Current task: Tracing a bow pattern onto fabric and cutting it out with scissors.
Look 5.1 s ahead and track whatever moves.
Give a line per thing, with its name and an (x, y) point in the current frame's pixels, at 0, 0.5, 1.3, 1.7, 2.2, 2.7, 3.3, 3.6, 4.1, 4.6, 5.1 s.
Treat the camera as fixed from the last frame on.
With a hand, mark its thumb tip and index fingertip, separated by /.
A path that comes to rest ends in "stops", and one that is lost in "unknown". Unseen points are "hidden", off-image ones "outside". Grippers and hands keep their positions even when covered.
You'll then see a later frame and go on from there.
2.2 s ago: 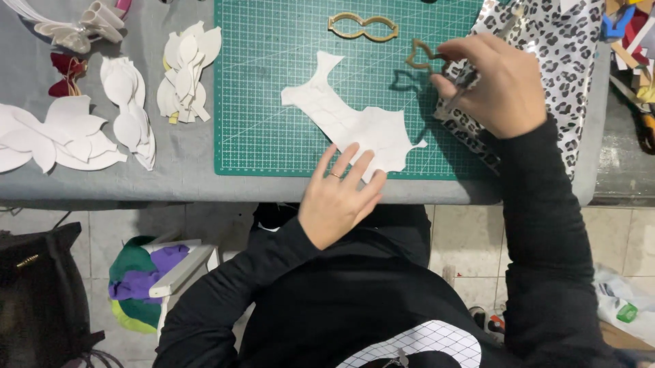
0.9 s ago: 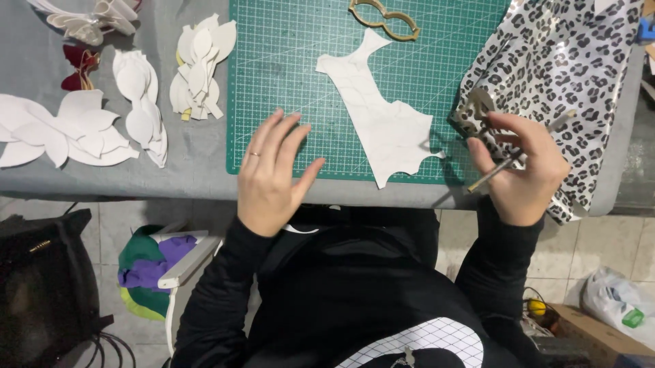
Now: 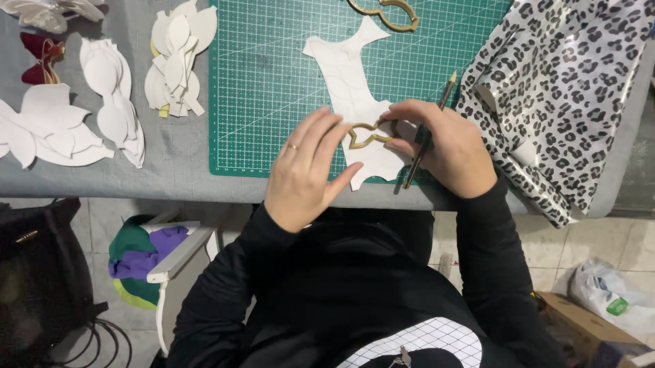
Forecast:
dark pencil: (430, 131) (437, 129) (438, 128) (438, 128) (438, 129) (437, 128) (435, 130) (434, 130) (479, 131) (446, 145) (436, 150)
left hand: (358, 164)/(345, 130) (355, 154)/(343, 124) (351, 157)/(343, 127) (352, 155)/(342, 126) (352, 156)/(342, 127) (354, 157)/(343, 126) (353, 152)/(347, 134) (356, 152)/(349, 137) stops
right hand: (385, 146)/(394, 108) (393, 142)/(407, 105) (395, 141)/(408, 107) (395, 140)/(408, 107) (393, 141)/(405, 108) (393, 141)/(407, 107) (391, 142)/(406, 109) (391, 144)/(405, 113) (441, 109)/(438, 98) (404, 126)/(426, 128) (390, 129)/(410, 131)

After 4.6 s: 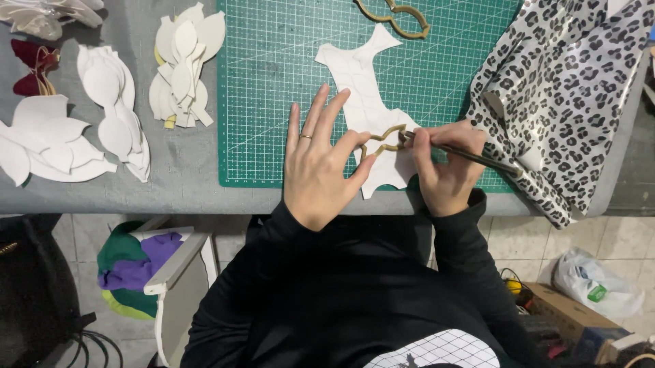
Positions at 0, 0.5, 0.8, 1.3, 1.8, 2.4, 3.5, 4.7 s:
small gold bow template: (384, 143) (383, 142) (383, 142) (384, 143) (381, 140) (379, 142) (384, 140) (359, 222)
dark pencil: (463, 153) (454, 158) (451, 157) (447, 159) (432, 151) (430, 123) (440, 111) (530, 187)
left hand: (373, 158)/(364, 145) (373, 157)/(362, 147) (373, 157)/(361, 148) (373, 158)/(361, 148) (371, 159)/(362, 149) (372, 160)/(363, 146) (371, 155)/(360, 146) (343, 234)/(343, 209)
right hand: (420, 133)/(443, 136) (406, 136)/(428, 139) (406, 140)/(429, 141) (398, 143)/(419, 145) (382, 141)/(402, 139) (385, 143)/(403, 134) (406, 133)/(418, 121) (486, 162)/(508, 161)

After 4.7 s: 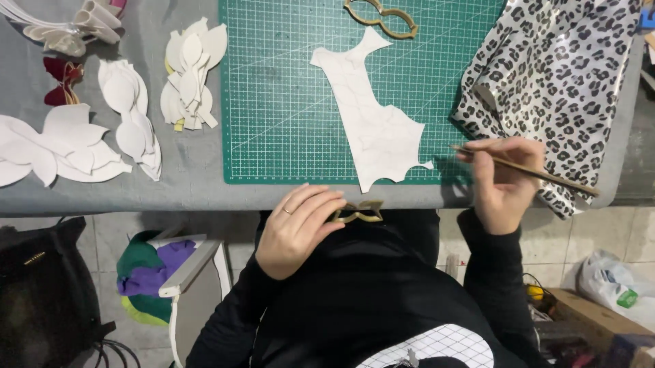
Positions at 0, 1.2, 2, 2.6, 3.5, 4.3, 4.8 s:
white fabric scrap: (368, 113) (359, 120) (353, 121) (353, 121) (361, 125) (363, 119) (363, 119)
small gold bow template: (357, 212) (440, 151) (348, 138) (343, 138) (517, 121) (454, 59) (432, 48)
dark pencil: (525, 171) (490, 175) (409, 142) (406, 140) (570, 164) (514, 87) (449, 17)
left hand: (343, 224)/(341, 199) (378, 198)/(377, 174) (338, 157)/(329, 120) (337, 154)/(327, 124) (307, 135)/(296, 114) (304, 127)/(298, 113) (302, 123)/(300, 115)
right hand: (480, 149)/(502, 147) (444, 165)/(463, 140) (368, 160)/(377, 124) (365, 156)/(374, 128) (529, 159)/(552, 143) (479, 71)/(498, 45) (456, 16)/outside

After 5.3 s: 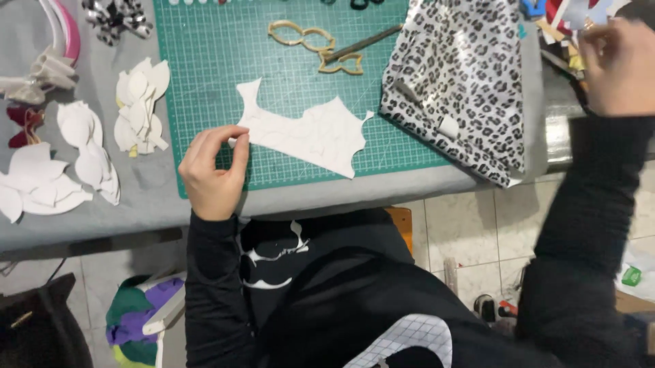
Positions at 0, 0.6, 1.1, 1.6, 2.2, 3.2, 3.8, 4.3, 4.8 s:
white fabric scrap: (302, 132) (302, 132) (302, 132) (288, 134) (300, 131) (300, 145) (278, 135) (272, 136) (207, 173)
orange-handled scissors: (573, 78) (581, 102) (591, 178) (375, 156) (379, 121) (384, 136) (361, 211) (343, 211) (519, 139)
left hand: (244, 136)/(239, 133) (252, 139)/(248, 134) (316, 154)/(292, 89) (309, 156)/(276, 112) (330, 193)/(312, 176) (333, 159)/(322, 124) (315, 143)/(314, 135) (311, 147)/(309, 138) (247, 169)/(223, 144)
right hand: (589, 52)/(593, 49) (589, 109)/(600, 88) (556, 171)/(573, 167) (355, 169)/(370, 155) (350, 141)/(367, 130) (357, 148)/(372, 128) (351, 236)/(353, 211) (340, 233)/(338, 206) (489, 146)/(523, 127)

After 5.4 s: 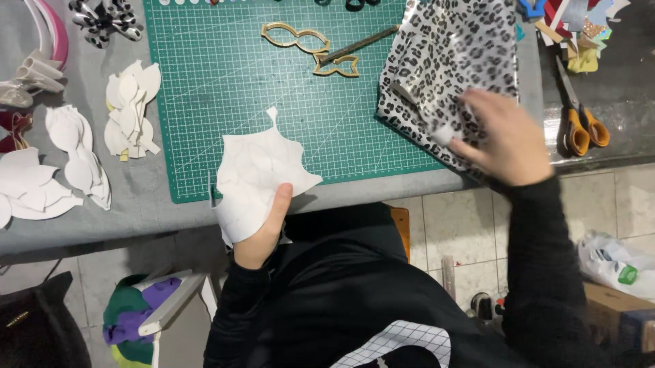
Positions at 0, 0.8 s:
white fabric scrap: (256, 186) (276, 173)
left hand: (289, 189)/(268, 161) (306, 180)/(289, 153)
right hand: (461, 136)/(479, 94) (490, 124)/(497, 94)

